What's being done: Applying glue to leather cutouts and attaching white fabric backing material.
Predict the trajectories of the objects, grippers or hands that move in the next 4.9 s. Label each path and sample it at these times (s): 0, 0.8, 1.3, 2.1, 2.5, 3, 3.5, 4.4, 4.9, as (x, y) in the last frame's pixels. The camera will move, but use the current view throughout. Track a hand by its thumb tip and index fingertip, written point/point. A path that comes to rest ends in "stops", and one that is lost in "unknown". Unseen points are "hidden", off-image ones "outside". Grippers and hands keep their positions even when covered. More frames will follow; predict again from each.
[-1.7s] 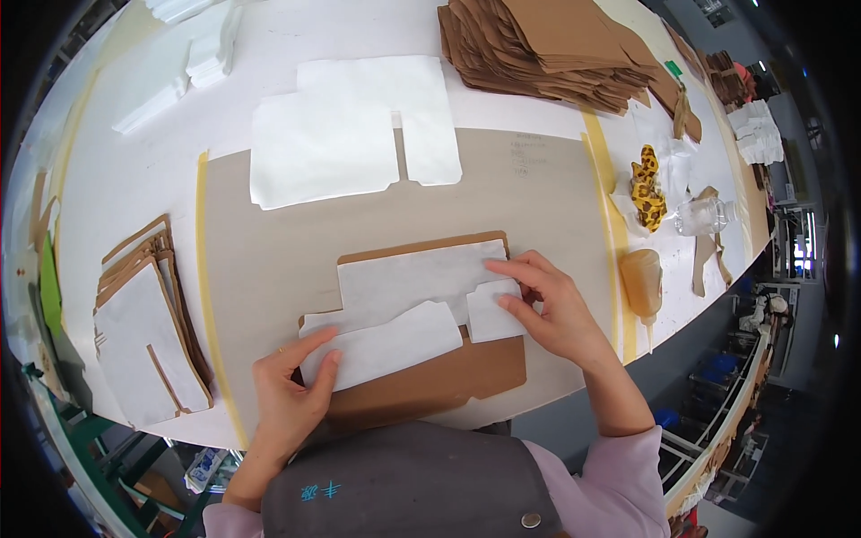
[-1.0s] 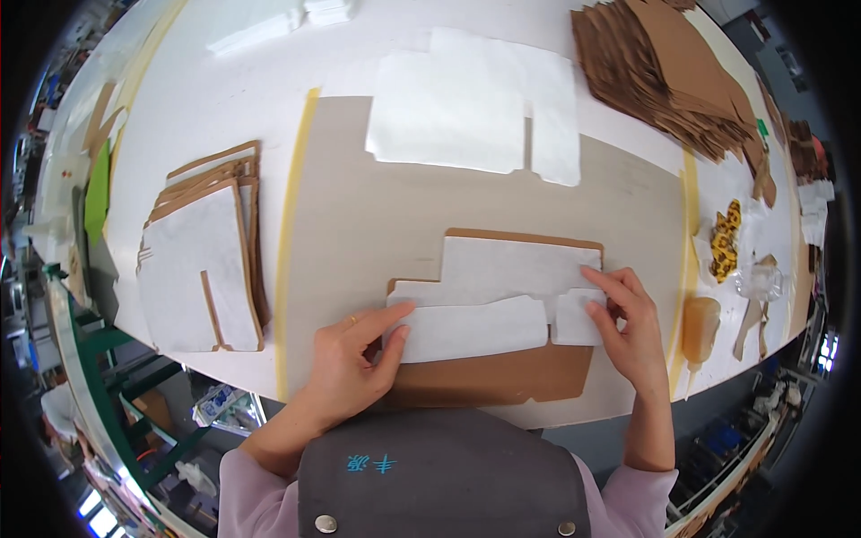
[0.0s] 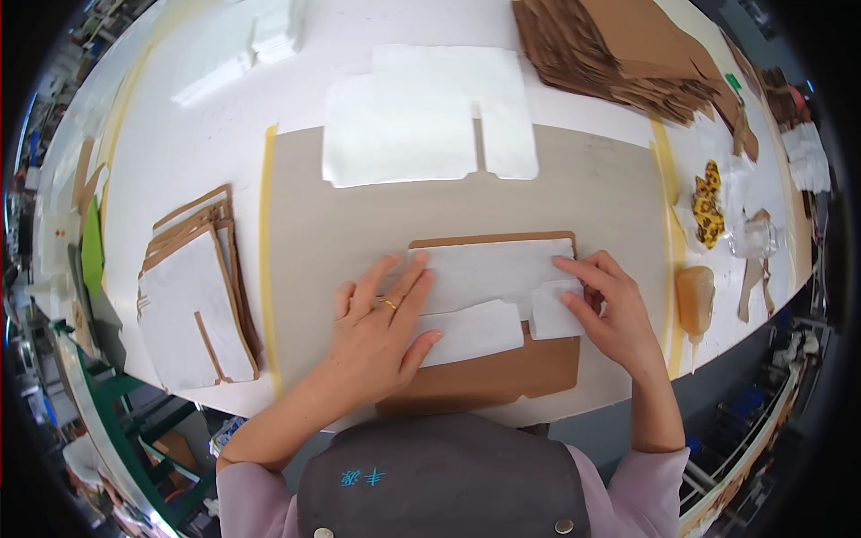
white fabric backing sheet: (474, 299) (491, 312) (493, 316) (498, 316) (495, 324) (469, 315) (466, 327) (459, 341) (484, 306)
left hand: (432, 334)/(432, 281) (516, 267)/(556, 248) (531, 300)/(559, 256) (529, 302)/(560, 251) (534, 301)/(557, 231) (439, 373)/(448, 297) (379, 395)/(405, 388) (407, 431)/(420, 393) (473, 386)/(503, 316)
right hand: (570, 298)/(562, 265) (579, 312)/(574, 293) (567, 387)/(565, 387) (559, 408)/(554, 389) (534, 339)/(575, 241) (493, 353)/(490, 300) (504, 389)/(480, 384) (485, 356)/(465, 293) (510, 424)/(501, 359)

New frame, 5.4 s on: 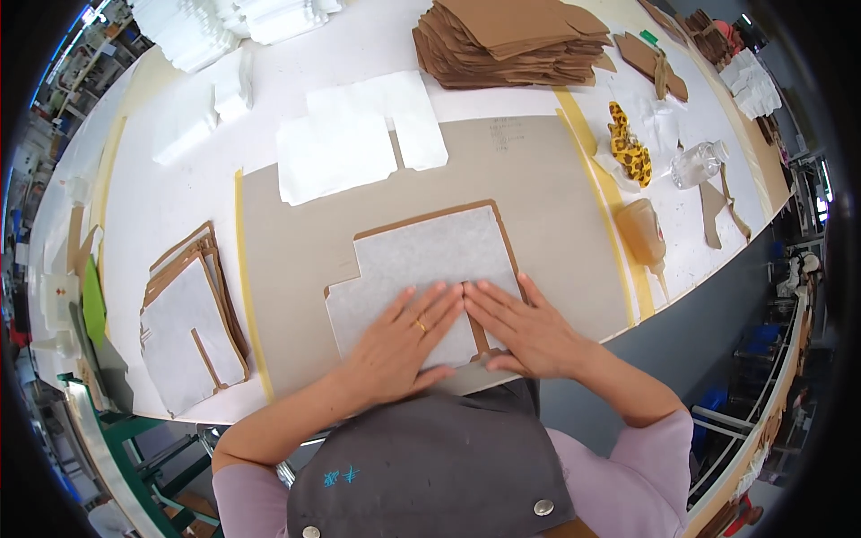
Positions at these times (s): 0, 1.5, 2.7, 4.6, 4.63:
white fabric backing sheet: (424, 276) (178, 338) (185, 343) (185, 332) (185, 332)
brown leather cutout: (428, 285) (191, 326) (193, 335) stops
left hand: (448, 367)/(449, 298) (151, 359)/(151, 345) (160, 362)/(146, 361) (352, 266)/(351, 244) (356, 272)/(354, 247)

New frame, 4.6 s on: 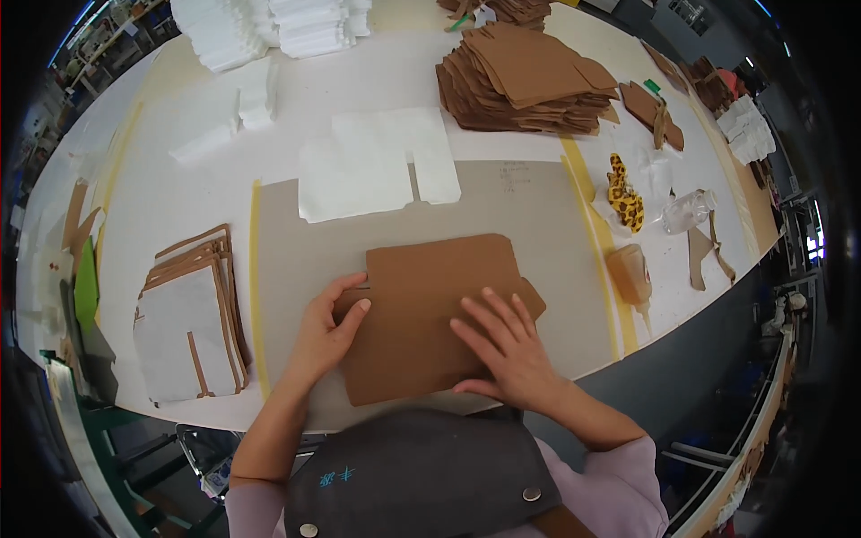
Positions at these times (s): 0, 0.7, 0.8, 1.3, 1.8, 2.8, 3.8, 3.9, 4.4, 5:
glue squeeze bottle: (628, 276) (628, 276) (628, 276) (628, 276) (641, 261) (584, 283) (452, 354) (459, 345) (522, 330) (513, 349)
yellow leopard-print cloth: (623, 195) (623, 195) (623, 195) (623, 195) (623, 195) (623, 195) (651, 199) (653, 209) (582, 264) (657, 198)
left hand: (365, 298)/(362, 274) (355, 295)/(359, 286) (358, 298)/(355, 278) (416, 320)/(402, 260) (491, 347)/(493, 287) (334, 293)/(340, 270) (445, 318)/(497, 343) (456, 307)/(503, 338) (549, 312)/(541, 324) (532, 326)/(540, 348)
right hand: (460, 382)/(466, 320) (509, 271)/(499, 254) (503, 282)/(507, 253) (502, 324)/(510, 271) (639, 269)/(637, 254) (582, 295)/(592, 279) (653, 216)/(663, 199) (657, 227)/(669, 212) (602, 287)/(613, 251) (661, 226)/(681, 203)

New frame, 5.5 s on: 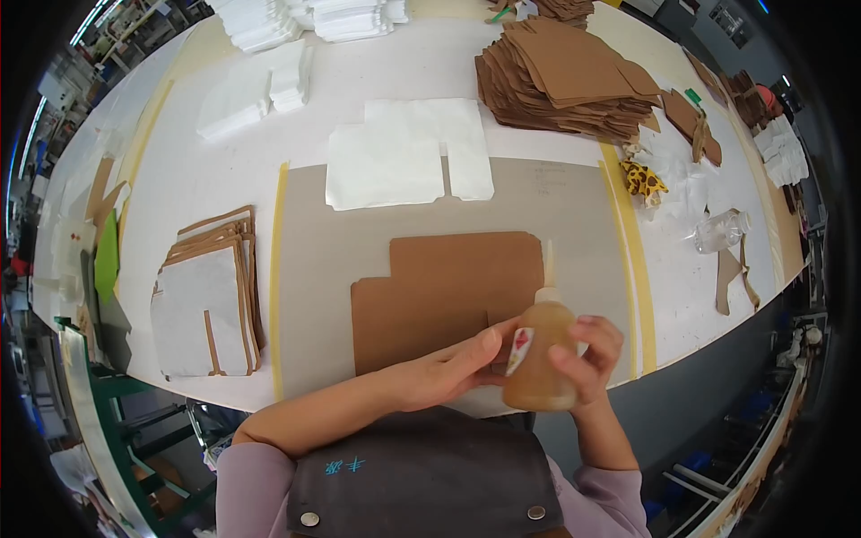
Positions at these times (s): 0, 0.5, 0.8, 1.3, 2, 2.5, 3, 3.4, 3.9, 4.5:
glue squeeze bottle: (542, 354) (605, 299) (599, 292) (592, 295) (443, 274) (421, 304) (390, 337) (611, 235) (605, 206) (617, 314)
left hand: (497, 340)/(526, 321) (348, 284)/(356, 275) (333, 281)/(346, 275) (324, 279)/(334, 272) (334, 279)/(337, 262) (329, 271)/(331, 254) (323, 261)/(325, 245) (322, 261)/(327, 246) (318, 253)/(324, 241) (313, 253)/(319, 237)
right hand: (535, 356)/(539, 344) (605, 324)/(623, 297) (602, 316)/(625, 295) (592, 320)/(622, 298) (475, 315)/(521, 262) (466, 348)/(504, 279) (465, 378)/(468, 297) (662, 251)/(623, 213) (614, 217)/(616, 191) (624, 340)/(632, 292)

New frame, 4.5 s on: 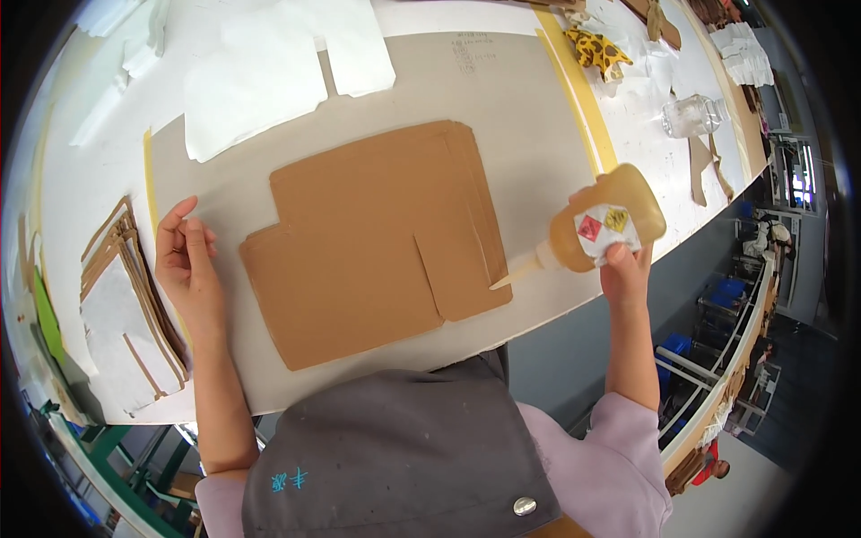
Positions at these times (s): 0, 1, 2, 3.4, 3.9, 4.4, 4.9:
white fabric backing sheet: (287, 67) (287, 67) (287, 67) (287, 67) (276, 65) (289, 64) (284, 42)
glue squeeze bottle: (604, 222) (563, 239) (565, 273) (624, 150) stops
right hand: (609, 249)/(606, 183) (572, 283)/(565, 174) (566, 303)/(575, 237) (306, 156)/(290, 119) (279, 36)/(290, 44) (399, 83)/(378, 52) (374, 13)/(391, 13)

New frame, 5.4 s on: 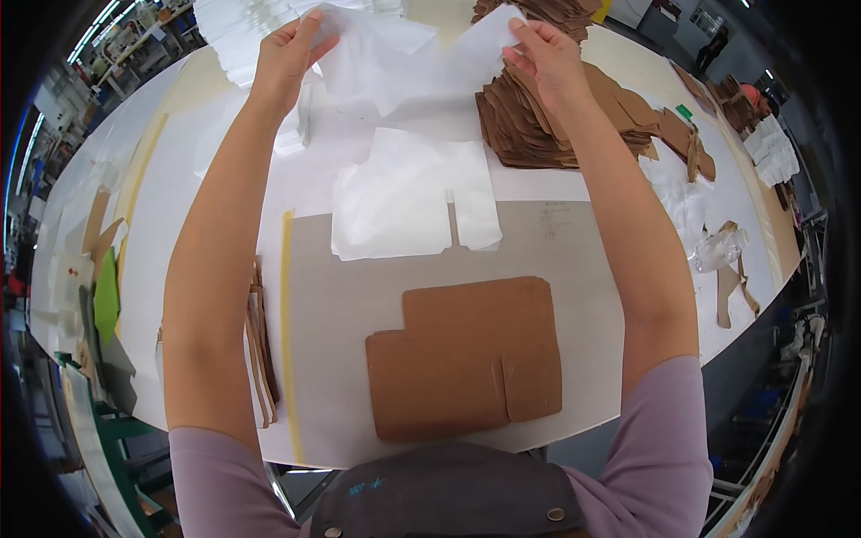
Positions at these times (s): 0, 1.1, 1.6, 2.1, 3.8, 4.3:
white fabric backing sheet: (410, 56) (420, 209) (423, 209) (469, 368) (469, 350) (469, 346)
left hand: (324, 18)/(339, 31) (367, 251)/(336, 222) (367, 252)/(334, 253) (386, 391)/(385, 350) (386, 377)/(386, 356) (382, 378)/(384, 354)
right hand: (492, 38)/(495, 44) (486, 228)/(504, 207) (489, 224)/(498, 226) (553, 360)/(550, 324) (540, 338)/(532, 306) (540, 338)/(529, 305)

